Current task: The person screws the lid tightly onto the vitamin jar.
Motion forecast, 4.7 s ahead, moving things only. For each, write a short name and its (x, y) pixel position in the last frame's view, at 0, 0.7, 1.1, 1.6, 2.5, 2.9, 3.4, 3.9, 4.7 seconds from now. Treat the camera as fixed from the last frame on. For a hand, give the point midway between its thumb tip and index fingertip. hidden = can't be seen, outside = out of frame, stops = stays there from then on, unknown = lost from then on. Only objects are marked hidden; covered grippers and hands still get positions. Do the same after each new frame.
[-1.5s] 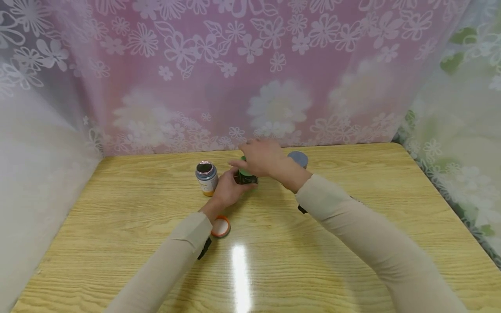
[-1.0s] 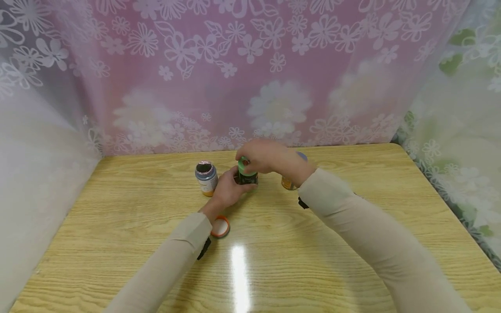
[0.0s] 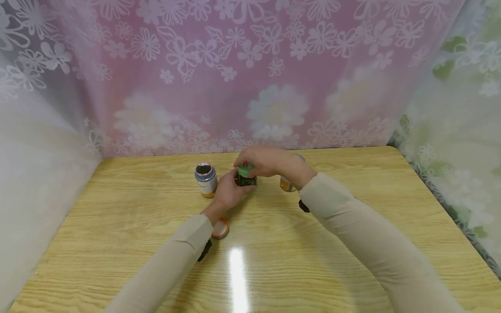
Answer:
left hand: (257, 179) (257, 179) (256, 179) (255, 178) (247, 164) (229, 155) (204, 163) (197, 177) (203, 188)
right hand: (246, 172) (245, 170) (245, 170) (244, 171) (254, 165) (255, 167) (246, 172) (234, 186) (220, 220)

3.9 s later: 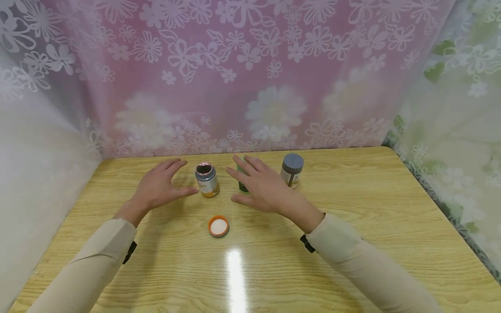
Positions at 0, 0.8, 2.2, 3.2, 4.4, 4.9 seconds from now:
gray lid with orange inner rim: (219, 226) (219, 226) (218, 228) (218, 228) (222, 200) (216, 173)
left hand: (198, 176) (204, 187) (218, 184) stops
right hand: (235, 184) (220, 217) (217, 231) (218, 232) (220, 204) (212, 177)

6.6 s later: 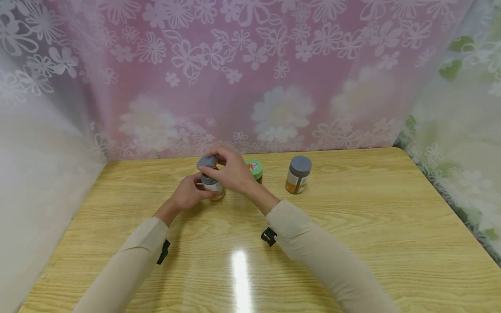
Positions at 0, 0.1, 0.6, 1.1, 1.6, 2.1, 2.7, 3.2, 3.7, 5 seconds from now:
gray lid with orange inner rim: (208, 163) (207, 165) (209, 168) (210, 170) (209, 171) (210, 170) (209, 172) (206, 172) (205, 172) (208, 175)
right hand: (208, 163) (209, 165) (212, 171) (213, 174) (217, 178) (211, 170) (210, 176) (209, 177) (200, 177) (206, 180)

